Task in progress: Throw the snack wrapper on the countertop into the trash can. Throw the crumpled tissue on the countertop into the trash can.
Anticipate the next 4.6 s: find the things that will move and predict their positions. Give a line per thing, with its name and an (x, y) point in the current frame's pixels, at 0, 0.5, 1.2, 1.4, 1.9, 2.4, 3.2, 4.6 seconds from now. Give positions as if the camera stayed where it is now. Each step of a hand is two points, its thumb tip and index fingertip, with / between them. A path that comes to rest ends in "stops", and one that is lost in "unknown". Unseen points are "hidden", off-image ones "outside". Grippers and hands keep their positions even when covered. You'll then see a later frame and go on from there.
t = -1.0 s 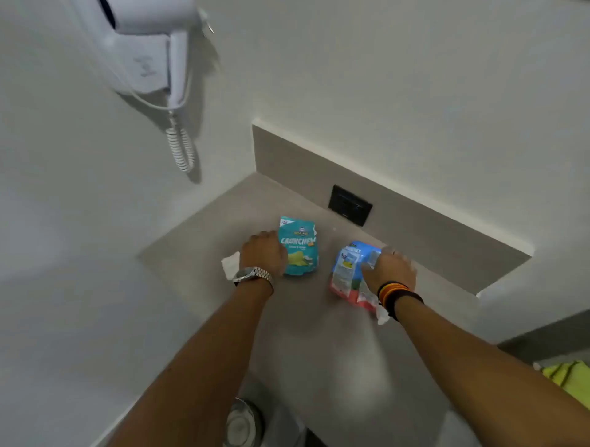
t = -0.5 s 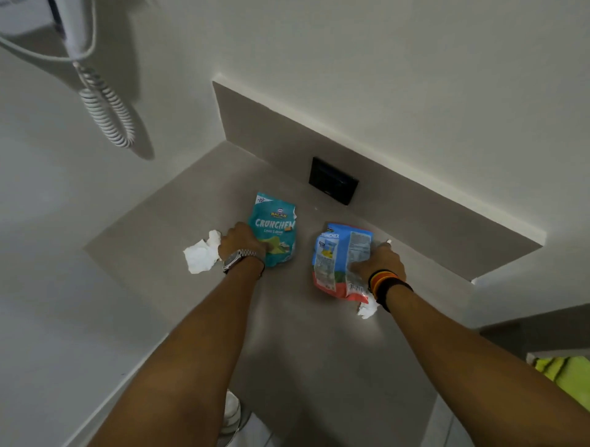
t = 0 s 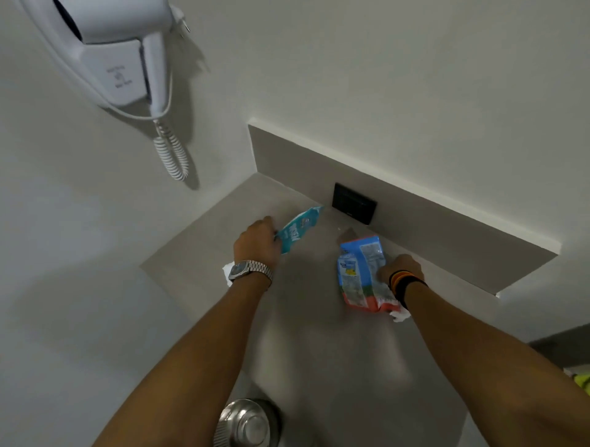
teal snack wrapper: (297, 229) (222, 224) outside (212, 445) (229, 444) outside stops
blue and red snack wrapper: (363, 275) (294, 248) (237, 409) (246, 413) (252, 431) (250, 425) stops
crumpled white tissue: (228, 272) (228, 272) (228, 272) (228, 272) (228, 272) (228, 272) (246, 262) outside
small crumpled white tissue: (400, 314) (400, 314) hidden hidden hidden hidden hidden outside
left hand: (278, 235)/(274, 233) (201, 245)/(191, 246) outside outside (213, 440)/outside (161, 428)/(142, 399) (236, 288)/(249, 260) outside
right hand: (379, 273)/(390, 276) (299, 259)/(305, 258) (226, 410)/(225, 410) (239, 417)/(239, 412) (245, 435)/(246, 427) (174, 429)/(170, 386) (376, 317)/(398, 293) outside

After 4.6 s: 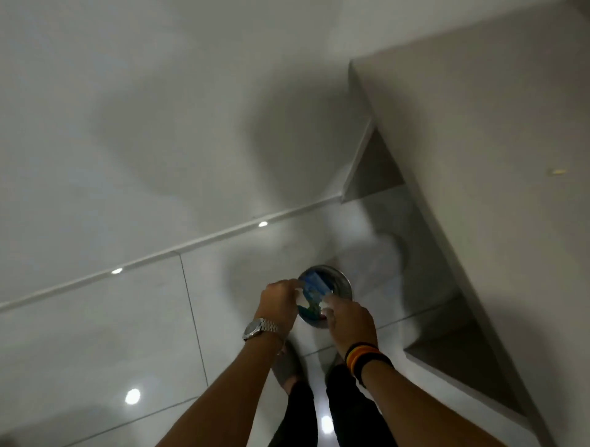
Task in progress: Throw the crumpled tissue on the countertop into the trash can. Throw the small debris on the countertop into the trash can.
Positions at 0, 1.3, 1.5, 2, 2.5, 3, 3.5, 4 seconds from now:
crumpled white tissue: (301, 298) (313, 303) stops
small white debris piece: outside outside outside outside outside (571, 230) (408, 224) (338, 302)
left hand: (292, 297)/(304, 289) (360, 172)/(378, 102) (431, 157)/(452, 121) (576, 171)/(568, 171) outside/(573, 177) (550, 198)/(539, 191) (362, 246)/(361, 246) (314, 309)/(312, 310)
right hand: (327, 304)/(323, 296) (425, 185)/(478, 114) (581, 189)/outside outside outside outside (409, 234)/(409, 236) (343, 300)/(339, 301)

